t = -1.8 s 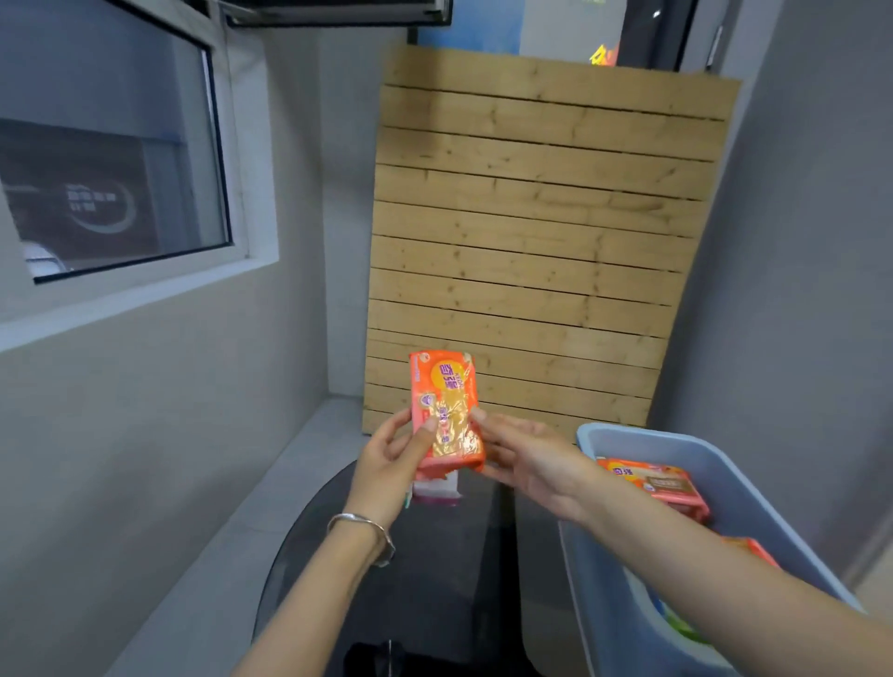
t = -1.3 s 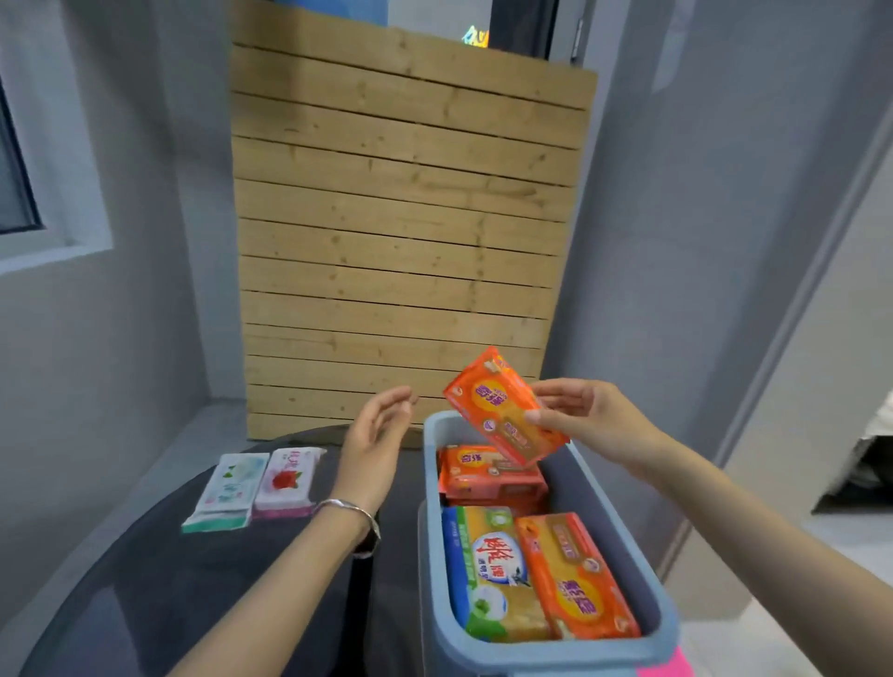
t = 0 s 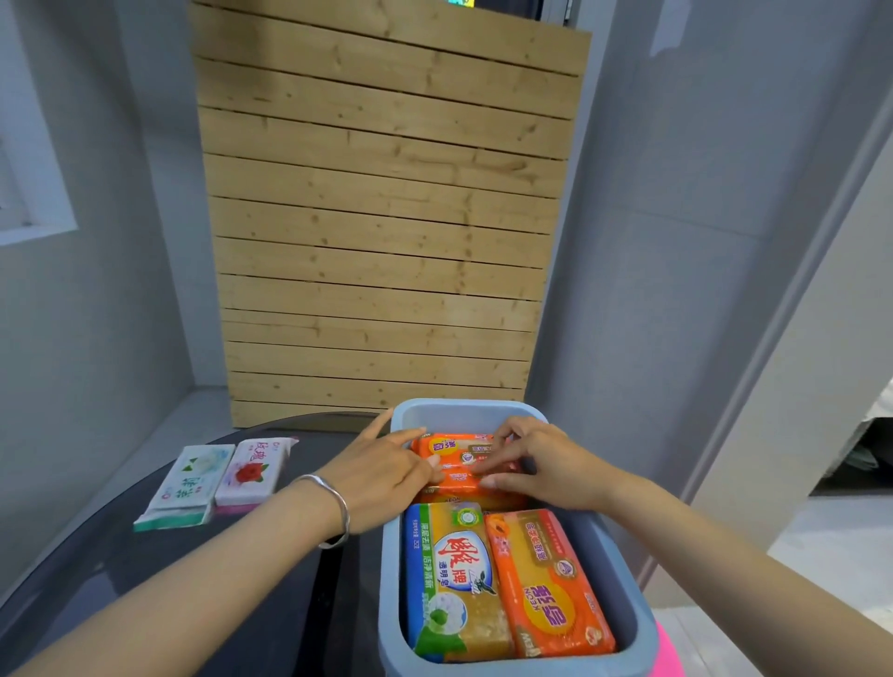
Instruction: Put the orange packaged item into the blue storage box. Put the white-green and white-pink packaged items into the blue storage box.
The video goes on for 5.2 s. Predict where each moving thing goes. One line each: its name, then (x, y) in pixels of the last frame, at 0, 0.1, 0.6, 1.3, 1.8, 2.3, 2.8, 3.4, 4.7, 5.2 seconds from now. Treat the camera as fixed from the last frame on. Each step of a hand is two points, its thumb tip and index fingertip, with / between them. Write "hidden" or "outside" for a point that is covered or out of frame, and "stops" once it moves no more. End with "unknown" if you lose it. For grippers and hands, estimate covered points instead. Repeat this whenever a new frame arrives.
white-green soap pack: (187, 484) (187, 484) (187, 484) (187, 484) (190, 479) (189, 397) (414, 389) (447, 451) (193, 474) (193, 474)
white-pink soap pack: (253, 472) (253, 472) (253, 472) (253, 472) (251, 469) (266, 391) (484, 387) (506, 441) (278, 463) (278, 463)
blue storage box: (505, 551) (505, 551) (505, 551) (505, 551) (505, 551) (505, 551) (505, 551) (505, 551) (501, 547) (479, 518)
left hand: (444, 458)/(447, 472) (443, 459)/(446, 473) (339, 439)/(367, 416) (168, 477)/(177, 479) (183, 478)/(173, 448) (180, 388)/(173, 365) (409, 379)/(407, 359) (435, 433)/(422, 385) (444, 465)/(431, 449) (424, 437)/(414, 415)
right hand: (482, 476)/(470, 464) (490, 475)/(478, 468) (438, 421)/(425, 416) (244, 457)/(291, 457) (244, 469)/(261, 452) (262, 385)/(268, 373) (479, 374)/(478, 365) (502, 429)/(502, 416) (535, 481)/(518, 467) (517, 442)/(504, 414)

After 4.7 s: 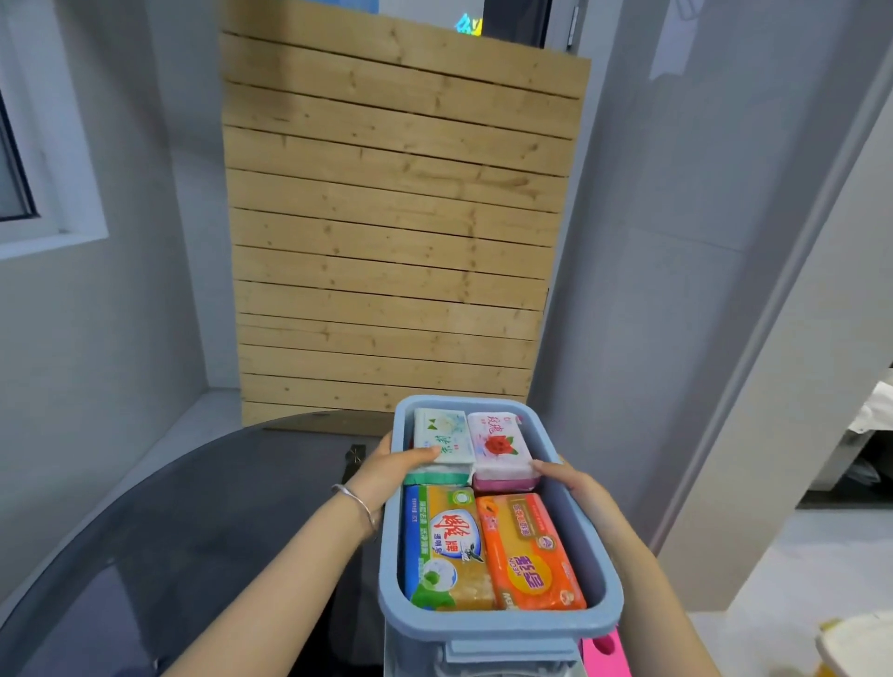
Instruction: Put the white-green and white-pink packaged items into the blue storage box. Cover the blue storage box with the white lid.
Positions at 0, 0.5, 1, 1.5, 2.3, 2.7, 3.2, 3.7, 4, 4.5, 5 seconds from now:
blue storage box: (491, 528) (471, 497) (293, 513) (246, 538) (195, 606) stops
white box lid: hidden hidden (482, 574) (482, 574) (482, 574) (482, 574) (486, 594) (534, 414) (425, 346) (195, 328) (208, 444)
left hand: (441, 452)/(431, 440) (424, 426)/(415, 408) (257, 440)/(257, 410) (220, 467)/(224, 443) (393, 437)/(369, 379) (470, 550)/(435, 506) (466, 569)/(422, 531) (461, 400)/(480, 394) (352, 328)/(396, 324) (76, 266)/(197, 248) (94, 421)/(110, 442)
right hand: (522, 467)/(509, 457) (503, 426)/(497, 408) (355, 445)/(357, 416) (302, 465)/(318, 439) (517, 497)/(518, 471) (560, 583)/(568, 549) (523, 612)/(539, 557) (604, 441)/(612, 393) (386, 409)/(423, 323) (216, 335)/(239, 275) (296, 437)/(301, 414)

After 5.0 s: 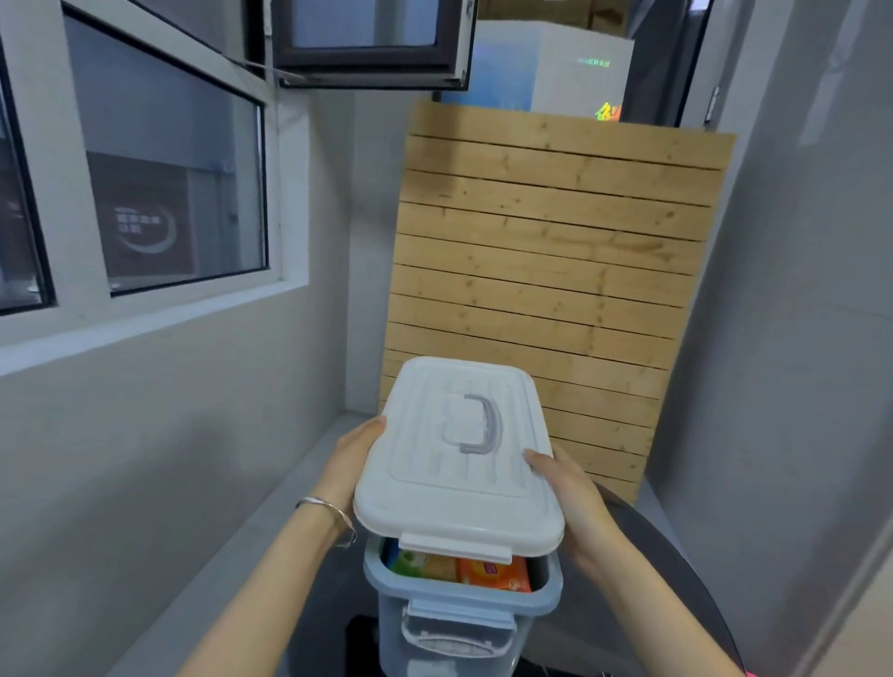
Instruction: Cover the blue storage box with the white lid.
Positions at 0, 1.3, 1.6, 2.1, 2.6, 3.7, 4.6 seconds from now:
blue storage box: (458, 607) (536, 593) (554, 559) (573, 549) (554, 534) (530, 501) (530, 501)
white box lid: (460, 449) (516, 496) (549, 479) (553, 473) (540, 463) (528, 462) (513, 433)
left hand: (395, 422)/(404, 438) (457, 490)/(451, 500) (535, 494)/(506, 502) (493, 452)/(448, 461) (474, 442)/(466, 458) (431, 447)/(436, 450) (493, 465)/(477, 422)
right hand: (522, 454)/(515, 438) (627, 497)/(581, 506) (655, 528)/(621, 514) (632, 518)/(661, 493) (630, 497)/(638, 468) (536, 502)/(540, 456) (552, 476)/(565, 446)

